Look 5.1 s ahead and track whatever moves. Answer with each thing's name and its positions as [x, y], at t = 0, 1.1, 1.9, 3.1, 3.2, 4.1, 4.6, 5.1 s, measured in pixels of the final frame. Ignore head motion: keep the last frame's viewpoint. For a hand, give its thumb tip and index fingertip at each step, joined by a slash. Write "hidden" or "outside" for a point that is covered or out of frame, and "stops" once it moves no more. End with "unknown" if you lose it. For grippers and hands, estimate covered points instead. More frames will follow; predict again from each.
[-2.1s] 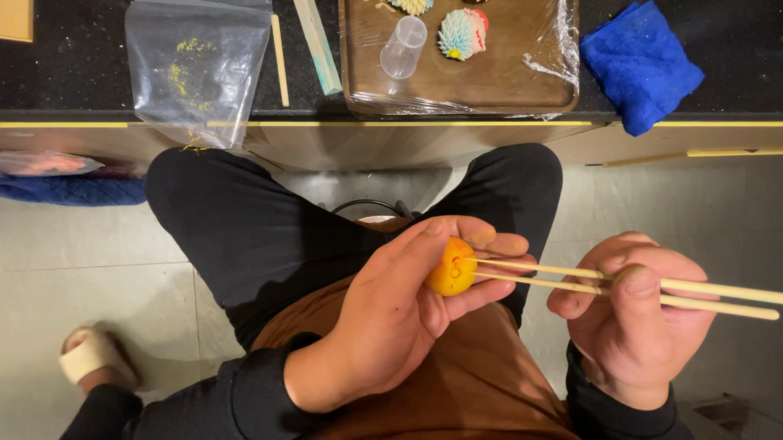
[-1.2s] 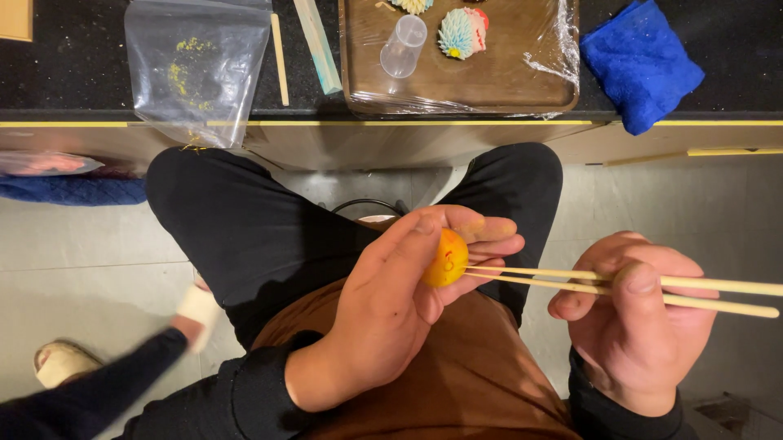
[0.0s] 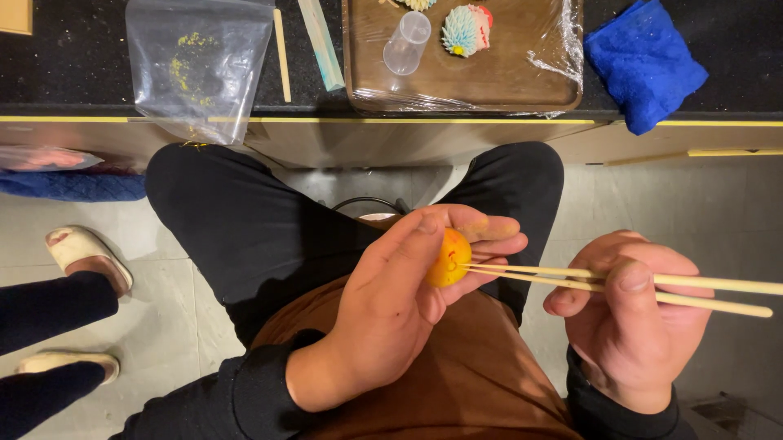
yellow-orange dough ball: [448, 258] [449, 259] [449, 260] [448, 260] [448, 260] [429, 235] [408, 221] [394, 209]
pair of pointed wooden chopsticks: [621, 284] [624, 282] [625, 282] [627, 286] [627, 286] [729, 178] [694, 160] [559, 239]
left hand: [435, 218]/[487, 227] [435, 221]/[487, 227] [435, 221]/[491, 229] [431, 218]/[486, 227] [432, 218]/[488, 229] [415, 206]/[452, 180] [398, 182]/[433, 161] [384, 166]/[414, 138]
right hand: [626, 264]/[585, 288] [631, 264]/[600, 264] [628, 258]/[588, 304] [626, 261]/[588, 304] [628, 262]/[589, 303] [759, 160]/[733, 162] [702, 141]/[690, 146] [587, 207]/[562, 227]

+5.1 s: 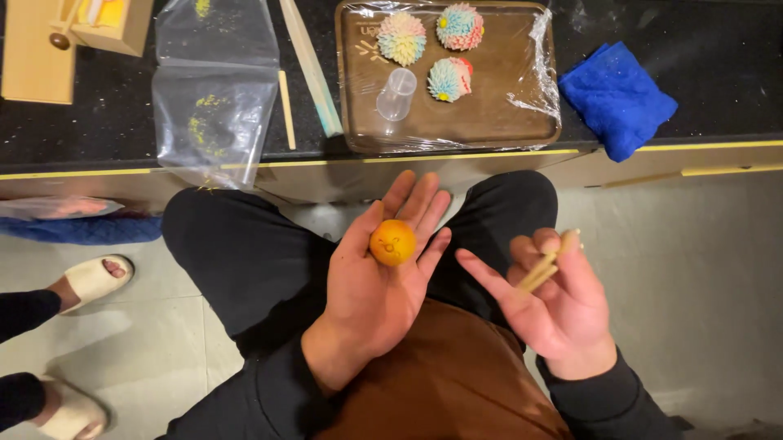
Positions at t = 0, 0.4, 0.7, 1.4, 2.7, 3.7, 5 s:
yellow-orange dough ball: [393, 242] [406, 237] [412, 234] [416, 236] [421, 276] [431, 282] [432, 285]
pair of pointed wooden chopsticks: [547, 265] [495, 215] [494, 199] [504, 226] [595, 301] stops
left hand: [381, 204]/[408, 177] [388, 203]/[420, 173] [387, 204]/[430, 192] [396, 224]/[424, 191] [402, 242]/[445, 221] [417, 244]/[464, 239] [418, 246]/[464, 240]
right hand: [570, 234]/[549, 253] [525, 190]/[507, 204] [524, 174]/[508, 184] [522, 203]/[501, 219] [618, 295]/[590, 284] [603, 289]/[579, 279] [600, 290]/[579, 278]

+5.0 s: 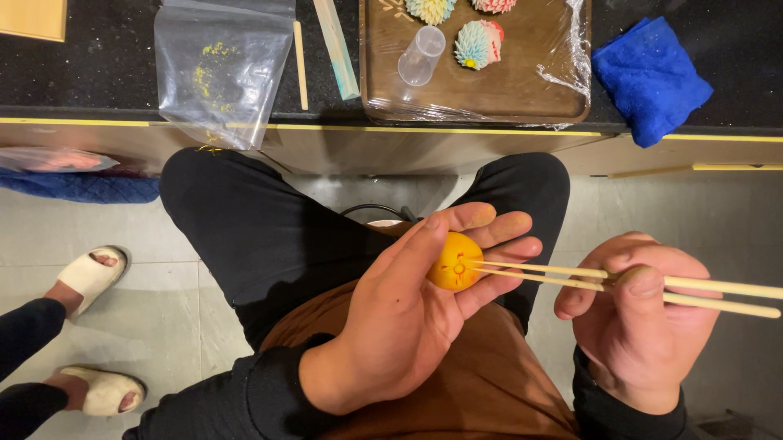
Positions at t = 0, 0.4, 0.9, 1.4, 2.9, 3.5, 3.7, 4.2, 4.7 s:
yellow-orange dough ball: [455, 262] [448, 254] [448, 252] [447, 251] [443, 248] [443, 249] [443, 248] [445, 250] [449, 251]
pair of pointed wooden chopsticks: [625, 282] [627, 286] [621, 279] [615, 276] [605, 273] [605, 272] [605, 272] [607, 271] [614, 272]
left hand: [444, 220]/[492, 217] [433, 218]/[481, 210] [432, 221]/[476, 207] [428, 219]/[475, 207] [423, 215]/[463, 203] [422, 217]/[466, 204] [425, 217]/[465, 202] [425, 218]/[469, 205] [431, 221]/[473, 211]
right hand: [639, 276]/[611, 263] [650, 277]/[615, 269] [632, 258]/[590, 277] [625, 253]/[580, 287] [616, 257]/[588, 254] [618, 254]/[586, 254] [618, 254]/[584, 254] [620, 253]/[590, 253] [624, 252]/[592, 254]

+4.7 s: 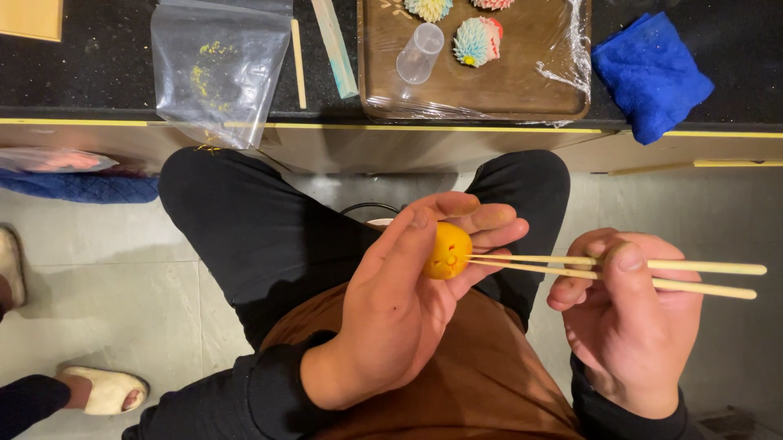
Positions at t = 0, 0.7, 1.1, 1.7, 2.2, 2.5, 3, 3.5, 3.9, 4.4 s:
yellow-orange dough ball: [448, 251] [450, 253] [450, 254] [449, 254] [449, 253] [449, 252] [449, 249] [432, 244] [425, 239] [435, 238]
pair of pointed wooden chopsticks: [614, 270] [620, 273] [622, 276] [624, 282] [625, 283] [625, 283] [630, 282] [721, 156] [705, 177] [651, 193]
left hand: [429, 220]/[472, 210] [432, 221]/[476, 211] [433, 224]/[476, 211] [432, 223]/[475, 208] [431, 222]/[475, 209] [431, 221]/[475, 208] [433, 219]/[474, 207] [411, 211]/[453, 201] [407, 218]/[447, 194] [417, 210]/[465, 194]
right hand: [625, 250]/[592, 253] [624, 251]/[589, 269] [622, 251]/[589, 274] [620, 256]/[585, 283] [624, 258]/[591, 279] [625, 259]/[591, 282] [644, 261]/[612, 266] [733, 134]/[725, 142] [716, 160]/[709, 165] [639, 172]/[643, 168]

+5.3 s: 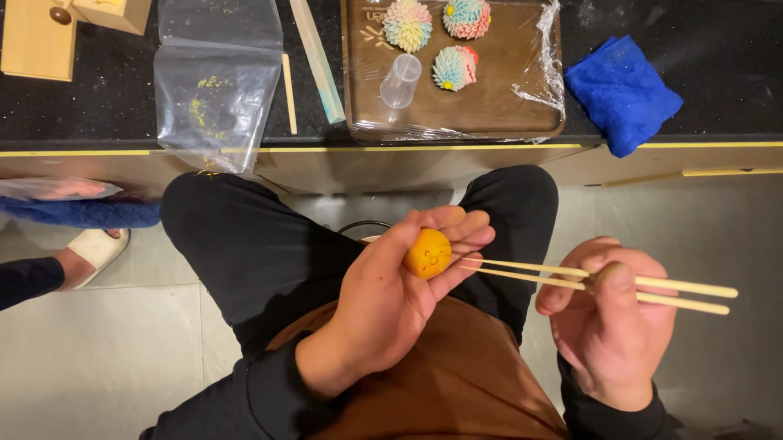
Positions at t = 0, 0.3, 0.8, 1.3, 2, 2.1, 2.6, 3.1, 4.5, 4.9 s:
yellow-orange dough ball: [428, 253] [433, 263] [437, 267] [437, 268] [436, 267] [437, 267] [430, 263] stops
pair of pointed wooden chopsticks: [595, 281] [594, 290] [602, 297] [598, 295] [596, 292] [596, 292] [604, 293] [590, 291] [583, 288] [585, 287]
left hand: [416, 222]/[457, 219] [417, 223]/[467, 227] [421, 232]/[472, 229] [421, 231]/[474, 229] [420, 232]/[474, 227] [420, 230]/[474, 228] [417, 229]/[466, 224] [414, 233]/[455, 222] stops
right hand: [616, 271]/[584, 262] [607, 279]/[584, 269] [613, 286]/[589, 277] [605, 285]/[583, 277] [602, 283]/[579, 275] [602, 285]/[581, 272] [617, 283]/[592, 272] [598, 277]/[574, 277] [588, 267]/[554, 294] [589, 268]/[561, 274]

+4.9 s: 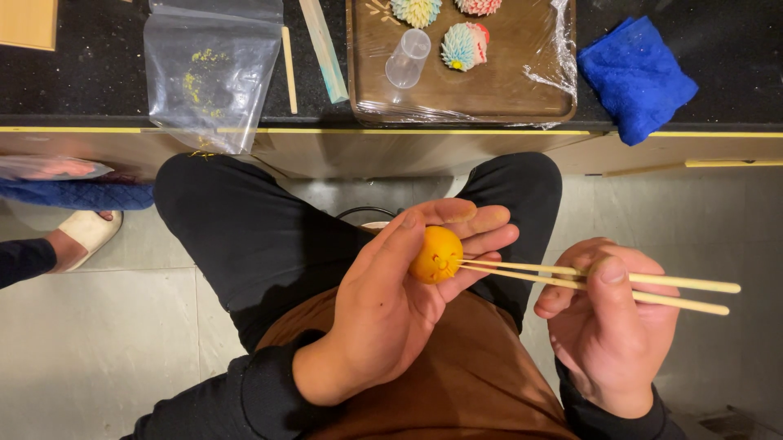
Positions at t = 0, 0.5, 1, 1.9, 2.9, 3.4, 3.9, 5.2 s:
yellow-orange dough ball: [437, 254] [438, 254] [437, 254] [437, 254] [419, 237] [428, 235] [435, 241] [442, 261]
pair of pointed wooden chopsticks: [598, 280] [599, 281] [602, 283] [607, 286] [714, 210] [682, 167] [683, 184] [605, 281]
left hand: [419, 220]/[471, 212] [421, 221]/[470, 214] [421, 219]/[471, 213] [422, 221]/[470, 211] [393, 199]/[444, 200] [416, 202]/[450, 181] [431, 207]/[471, 199] [441, 224]/[486, 226]
right hand: [604, 260]/[574, 266] [607, 258]/[567, 283] [605, 259]/[561, 293] [608, 260]/[564, 294] [746, 186]/[717, 185] [694, 152]/[681, 154] [694, 167]/[687, 168] [614, 265]/[586, 262]

